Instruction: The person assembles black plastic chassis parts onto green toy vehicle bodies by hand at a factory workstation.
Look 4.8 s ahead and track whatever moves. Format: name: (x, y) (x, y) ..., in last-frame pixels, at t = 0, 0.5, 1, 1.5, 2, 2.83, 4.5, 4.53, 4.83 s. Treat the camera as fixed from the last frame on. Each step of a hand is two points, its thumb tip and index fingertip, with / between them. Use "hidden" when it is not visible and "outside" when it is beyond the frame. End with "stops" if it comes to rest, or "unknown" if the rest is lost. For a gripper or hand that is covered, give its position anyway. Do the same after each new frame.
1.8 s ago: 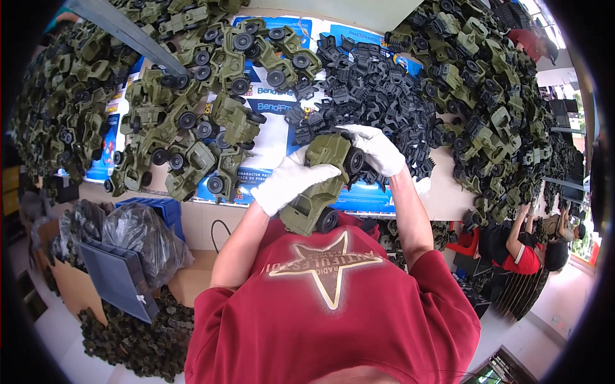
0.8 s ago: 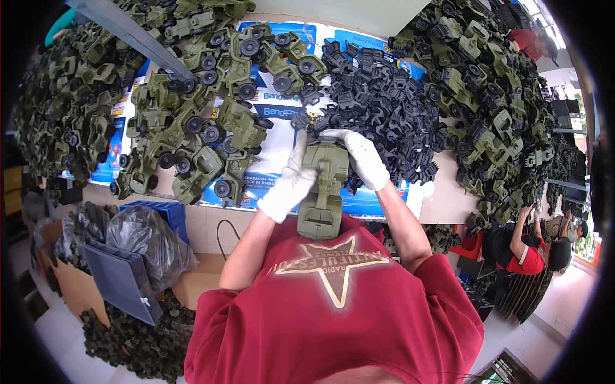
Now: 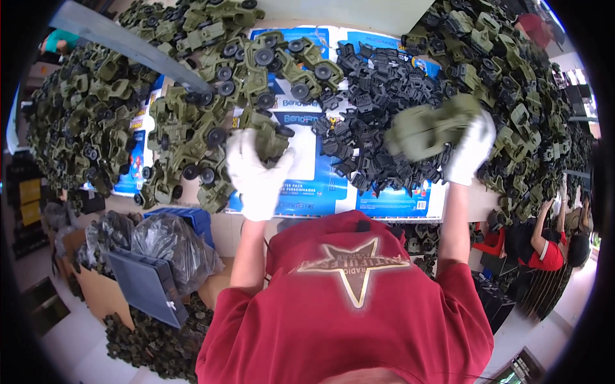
green toy jeep: (264, 134) (284, 149) (306, 174) (313, 194) (315, 193) (317, 202) hidden hidden hidden
green toy jeep: (258, 182) (258, 182) (258, 182) (258, 182) (258, 182) (258, 182) (287, 170) (288, 171) (282, 177)
black plastic grille part: hidden hidden (330, 110) (370, 204) (339, 144) (336, 150) hidden hidden hidden
left hand: (291, 154)/(257, 129) (310, 176)/(282, 139) (328, 179)/(287, 164) (322, 206)/(313, 158) (335, 184)/(321, 153) (334, 186)/(327, 168) (290, 165)/(264, 138) (295, 166)/(272, 140) (295, 170)/(269, 152)
right hand: (474, 120)/(479, 115) (411, 114)/(410, 105) (323, 120)/(331, 110) (372, 211)/(367, 190) (352, 164)/(345, 137) (349, 157)/(332, 144) (334, 143)/(333, 124) (328, 146)/(326, 127) (303, 132)/(318, 119)

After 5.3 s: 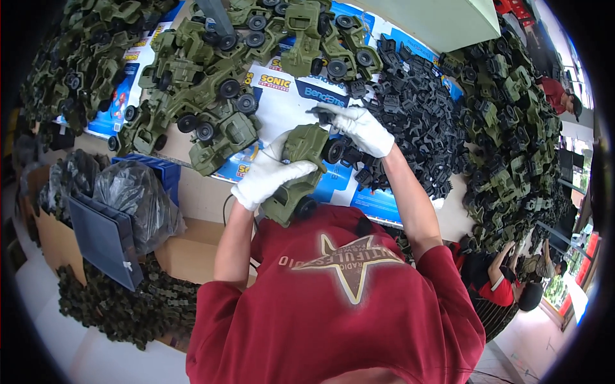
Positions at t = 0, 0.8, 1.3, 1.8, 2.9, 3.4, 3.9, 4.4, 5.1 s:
green toy jeep: (299, 174) (327, 176) (327, 182) hidden hidden hidden hidden hidden hidden
green toy jeep: (223, 144) (223, 144) (223, 144) (253, 141) (301, 158) (296, 167) (317, 180) (316, 181) (324, 185)
black plastic grille part: (325, 116) (328, 123) (329, 139) hidden hidden hidden hidden hidden hidden
black plastic grille part: hidden hidden hidden hidden (347, 123) (343, 116) (342, 128) (340, 133) (327, 134)
left hand: (311, 164)/(302, 133) (336, 160)/(300, 118) (339, 167)/(327, 133) (259, 155)/(246, 127) (312, 161)/(294, 127) (309, 168)/(290, 129) (329, 177)/(324, 135) (328, 178)/(325, 138) (326, 175)/(320, 125)
right hand: (332, 120)/(320, 105) (344, 115)/(322, 118) (331, 153)/(333, 134) (471, 131)/(471, 124) (352, 124)/(339, 113) (343, 132)/(343, 112) (350, 140)/(338, 124) (352, 147)/(340, 131) (319, 171)/(333, 127)

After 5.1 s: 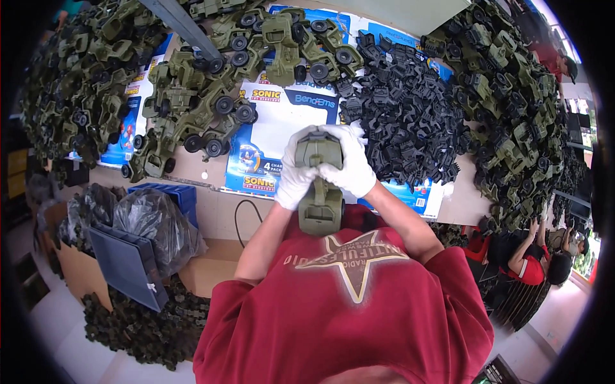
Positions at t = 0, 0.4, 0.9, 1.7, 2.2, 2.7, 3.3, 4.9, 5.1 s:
green toy jeep: (320, 182) (377, 138) hidden hidden hidden hidden hidden hidden hidden
green toy jeep: (212, 132) (212, 132) (206, 132) (294, 143) (280, 165) (334, 186) (329, 181) hidden hidden
green toy jeep: (226, 96) (226, 96) (226, 96) (226, 96) (226, 96) (226, 96) (226, 96) (286, 156) (290, 158)
black plastic grille part: hidden hidden hidden (336, 127) (316, 165) (351, 133) (348, 127) hidden hidden
left hand: (321, 173)/(311, 128) (299, 142)/(274, 121) (213, 130)/(199, 112) (286, 160)/(265, 134) (279, 144)/(249, 128) (341, 167)/(343, 148) (341, 157)/(337, 133) (297, 162)/(277, 123) (303, 157)/(279, 127)
right hand: (316, 171)/(324, 128) (394, 107)/(398, 96) (369, 138)/(370, 125) (335, 135)/(342, 113) (314, 176)/(305, 148) (369, 141)/(345, 126) (363, 128)/(342, 122) (433, 111)/(434, 103) (350, 121)/(359, 102)

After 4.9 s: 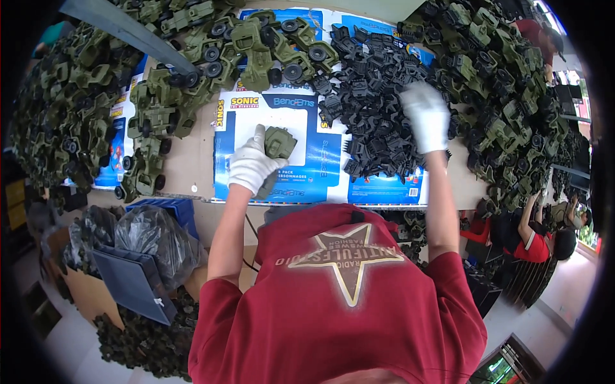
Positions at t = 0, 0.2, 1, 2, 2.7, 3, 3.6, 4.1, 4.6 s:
green toy jeep: (272, 159) (275, 162) (301, 175) (314, 179) (390, 124) hidden hidden hidden hidden
green toy jeep: (253, 56) (253, 56) (253, 56) (253, 56) (253, 56) (251, 50) (276, 156) (270, 165) (289, 184)
black plastic grille part: (332, 108) (332, 108) (332, 124) (319, 130) hidden hidden hidden hidden hidden
black plastic grille part: hidden hidden hidden hidden hidden hidden (333, 102) (324, 116) (313, 132)
left hand: (284, 164)/(260, 127) (290, 159)/(263, 131) (317, 167)/(313, 131) (314, 161)/(307, 118) (298, 100)/(280, 91) (264, 61)/(239, 50) (270, 149)/(241, 125) (282, 162)/(265, 135) (303, 179)/(291, 137)
right hand: (417, 98)/(418, 90) (334, 118)/(341, 97) (340, 131)/(324, 122) (326, 138)/(317, 126) (406, 110)/(421, 102) (432, 93)/(435, 88) (332, 108)/(335, 102) (319, 151)/(300, 141) (322, 137)/(307, 126)

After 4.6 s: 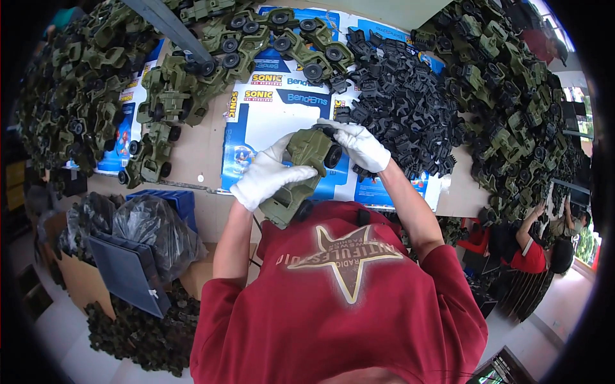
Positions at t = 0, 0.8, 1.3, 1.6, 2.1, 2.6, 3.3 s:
green toy jeep: (300, 177) (320, 172) (322, 153) (517, 81) hidden hidden hidden
green toy jeep: (327, 43) (327, 43) (327, 43) (327, 43) (287, 103) (288, 97) (330, 152)
green toy jeep: (305, 56) (305, 56) (305, 56) (297, 61) (273, 127) (297, 134) (297, 134)
black plastic grille part: hidden hidden hidden hidden (325, 100) (331, 145) (373, 102)
left hand: (314, 173)/(303, 132) (328, 160)/(306, 114) (329, 128)/(313, 101) (305, 47)/(288, 60) (263, 132)/(260, 130) (274, 116)/(241, 96) (342, 156)/(343, 95)
right hand: (334, 134)/(319, 122) (323, 128)/(318, 118) (323, 165)/(319, 151) (529, 113)/(506, 87) (336, 121)/(336, 112) (330, 159)/(333, 145) (388, 115)/(381, 98)

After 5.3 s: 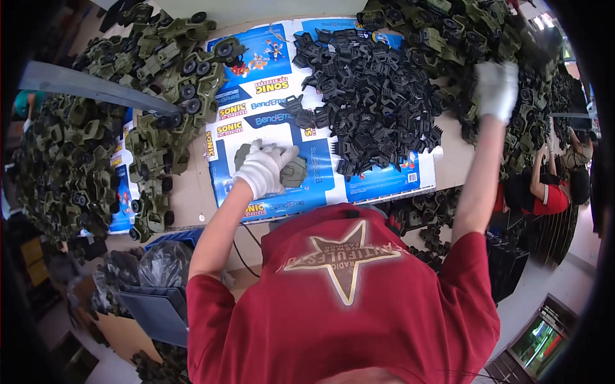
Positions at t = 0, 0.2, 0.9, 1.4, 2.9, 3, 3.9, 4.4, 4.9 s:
green toy jeep: (272, 165) (280, 172) (265, 188) (279, 196) (307, 166) (366, 99) hidden hidden hidden
green toy jeep: (205, 96) (205, 96) (205, 96) (205, 96) (205, 96) (205, 96) (244, 153) (252, 161) (258, 183)
black plastic grille part: (306, 118) (306, 118) (297, 151) (288, 145) (296, 124) hidden hidden hidden hidden
black plastic grille part: (291, 104) (291, 104) (291, 104) (291, 104) (291, 104) (291, 104) (306, 138) (314, 143) (315, 148)
left hand: (288, 189)/(292, 145) (294, 181)/(277, 151) (277, 182)/(256, 161) (290, 185)/(277, 156) (302, 136)/(277, 115) (263, 112)/(234, 95) (232, 177)/(227, 164) (262, 162)/(240, 135) (262, 181)/(255, 161)
right hand: (511, 77)/(499, 70) (346, 105)/(346, 97) (306, 156)/(292, 139) (305, 144)/(288, 140) (316, 160)/(308, 153) (392, 94)/(376, 89) (295, 127)/(300, 139) (317, 148)/(307, 144) (320, 151)/(311, 141)

